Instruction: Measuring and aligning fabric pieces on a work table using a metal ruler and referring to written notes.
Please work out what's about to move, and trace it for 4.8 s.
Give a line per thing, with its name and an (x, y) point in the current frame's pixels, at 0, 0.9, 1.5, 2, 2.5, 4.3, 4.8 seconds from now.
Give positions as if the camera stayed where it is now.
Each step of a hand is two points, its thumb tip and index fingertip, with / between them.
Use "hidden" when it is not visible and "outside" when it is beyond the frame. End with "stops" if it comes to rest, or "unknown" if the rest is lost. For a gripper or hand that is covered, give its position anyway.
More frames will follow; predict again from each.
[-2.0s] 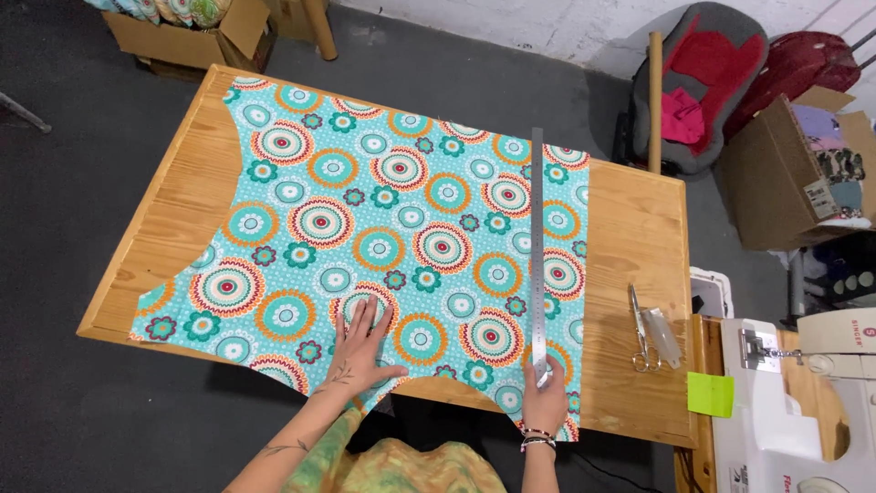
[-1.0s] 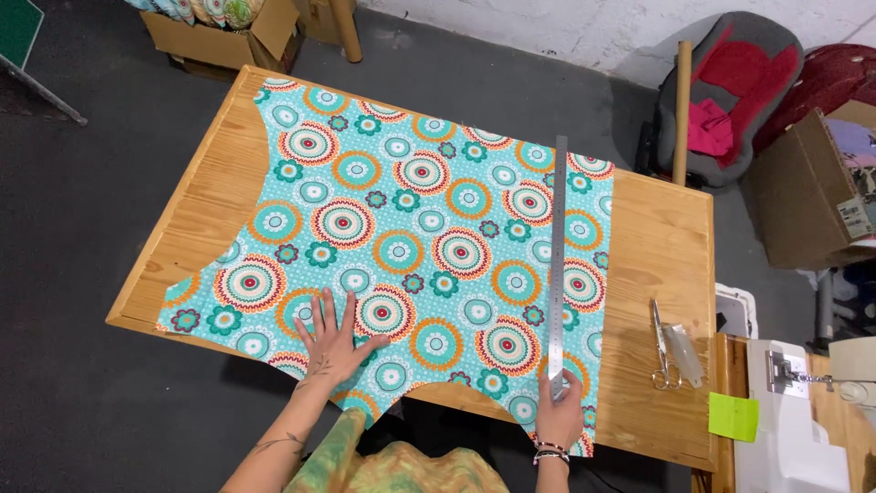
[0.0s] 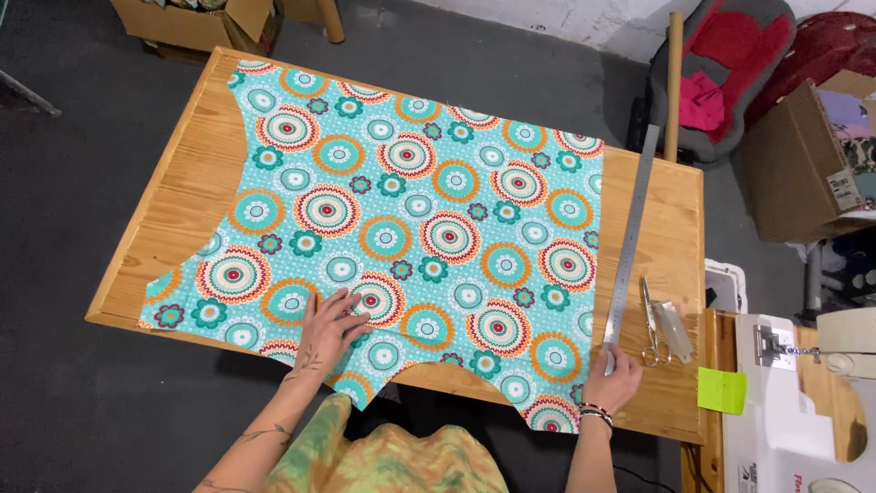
turquoise circle-patterned cut fabric: (386, 237) (398, 243) (375, 257) (376, 250) (371, 249) (262, 360) outside
left hand: (370, 332)/(373, 319) (300, 303)/(292, 298) (287, 194)/(290, 186) (276, 237)/(250, 207) (210, 235)/(201, 234) (271, 368)/(268, 373) unknown
right hand: (603, 352)/(615, 345) (554, 367)/(543, 358) (557, 235)/(557, 226) (493, 247)/(497, 225) (448, 305)/(474, 282) unknown

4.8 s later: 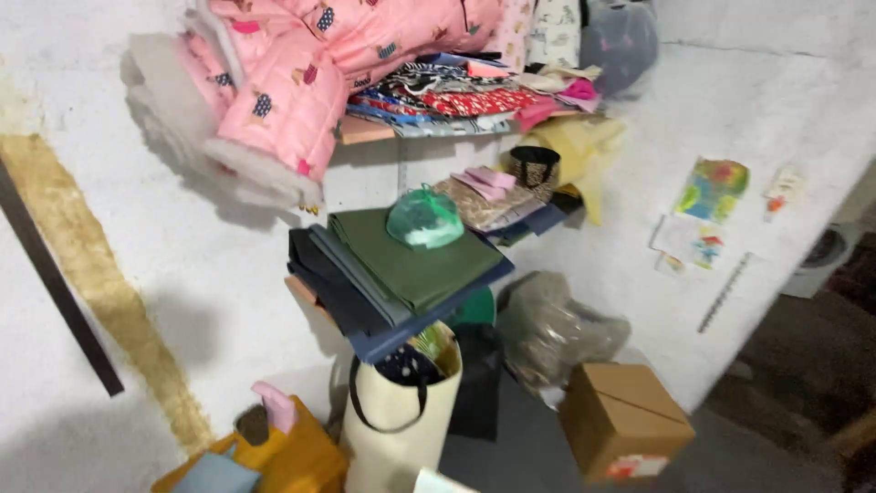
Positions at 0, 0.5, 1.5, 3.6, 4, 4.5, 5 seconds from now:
turquoise circle-patterned cut fabric: outside (456, 309) (424, 222) hidden hidden hidden hidden
small green plastic bag: (424, 219) (424, 219) (451, 179) hidden hidden hidden hidden

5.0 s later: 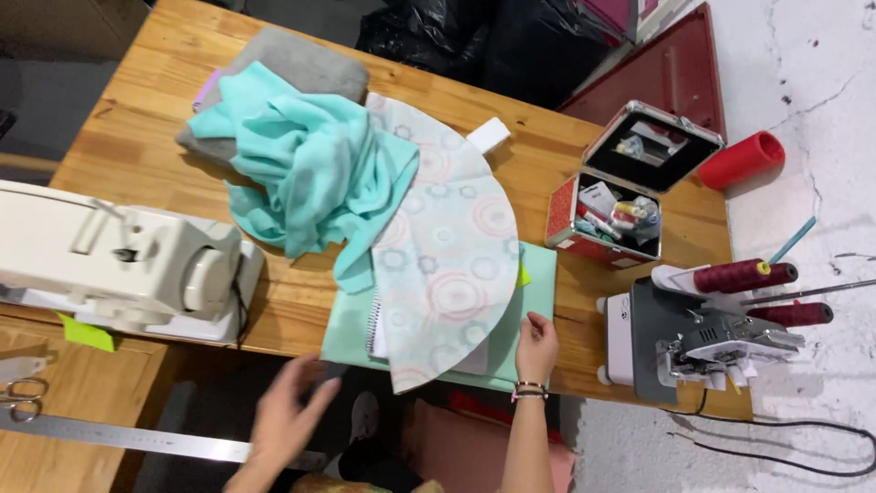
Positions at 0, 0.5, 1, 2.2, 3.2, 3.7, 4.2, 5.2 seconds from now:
smooth mint green fabric sheet: (465, 318) (495, 340) (558, 293) (384, 198) outside outside outside outside
neon green sticky note: (86, 333) (86, 333) (86, 333) (86, 333) (86, 333) (86, 333) (86, 333) (129, 362)
pale semicircular patterned fabric with notebook: (441, 246) (451, 242) (450, 240) hidden hidden hidden hidden (425, 255)
left hand: (325, 382)/(313, 354) (407, 344)/(378, 330) (414, 321)/(413, 320) (285, 414)/(295, 373) outside outside outside unknown
right hand: (528, 323)/(532, 318) (531, 337)/(539, 349) (596, 325)/(598, 315) (639, 374)/(672, 315) outside outside outside (147, 369)/(165, 338)

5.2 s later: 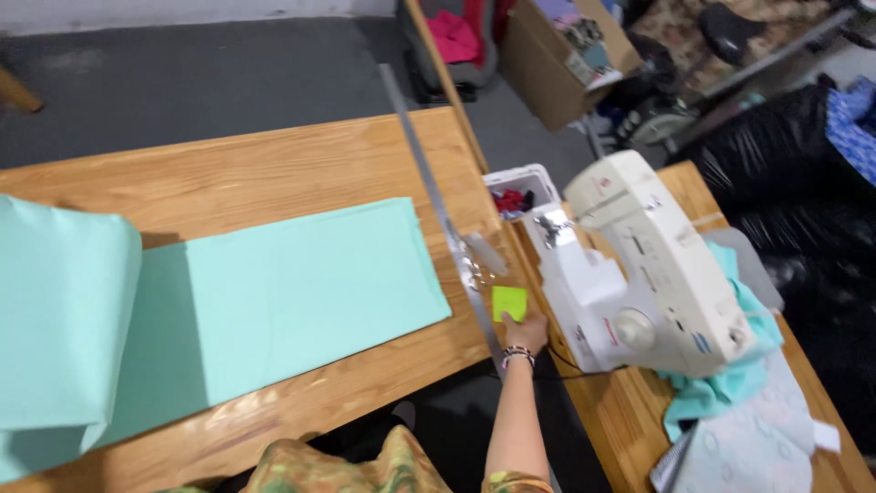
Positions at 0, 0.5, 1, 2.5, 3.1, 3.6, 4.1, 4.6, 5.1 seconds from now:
long metal ruler: (458, 253) (458, 253) (458, 253) (458, 253) (462, 266) (561, 216) (875, 331) (745, 399) (765, 404)
smooth mint green fabric sheet: (270, 300) (298, 289) (298, 289) (449, 299) (684, 370) stops
neon green sticky note: (509, 304) (647, 420) (648, 410) stops
metal scissors and translucent plastic case: (480, 260) (480, 260) (480, 260) (666, 436) (687, 400) (716, 427) stops
right hand: (506, 315)/(528, 311) (631, 418)/(635, 426) (597, 396)/(592, 416) (629, 435)/(639, 431) (634, 397)/(659, 392) (653, 445)/(665, 429) outside outside (746, 482)/(757, 480)

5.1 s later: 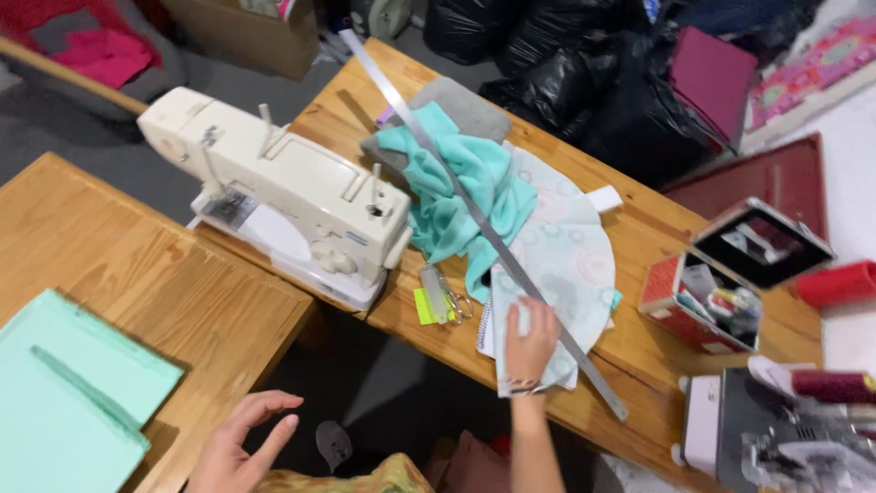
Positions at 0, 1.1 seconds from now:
smooth mint green fabric sheet: (75, 397) outside
left hand: (292, 421)/(301, 406) outside
right hand: (511, 311)/(519, 302) outside

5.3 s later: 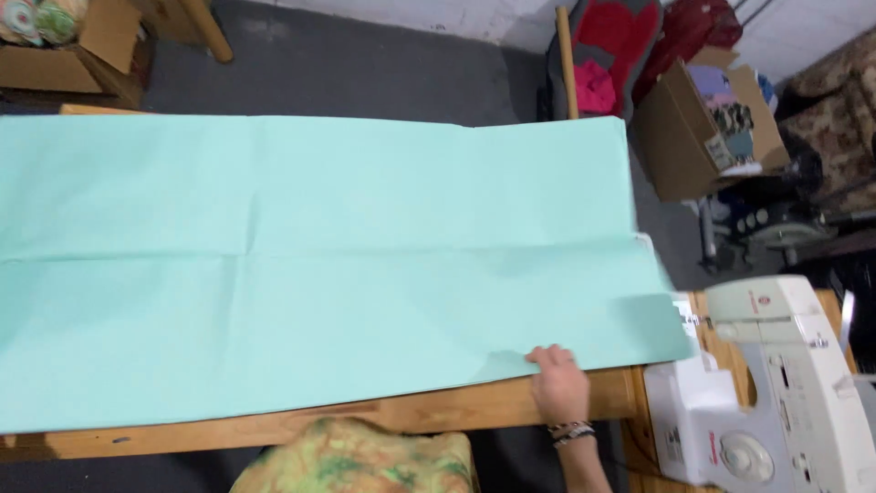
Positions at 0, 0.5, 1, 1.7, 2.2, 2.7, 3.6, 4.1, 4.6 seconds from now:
smooth mint green fabric sheet: (315, 260) (307, 272) (305, 268) (328, 262) (361, 253) (287, 267) (335, 256) stops
right hand: (540, 373)/(529, 360) (521, 385)/(510, 351) (524, 383)/(503, 359) (556, 281)/(543, 265) unknown

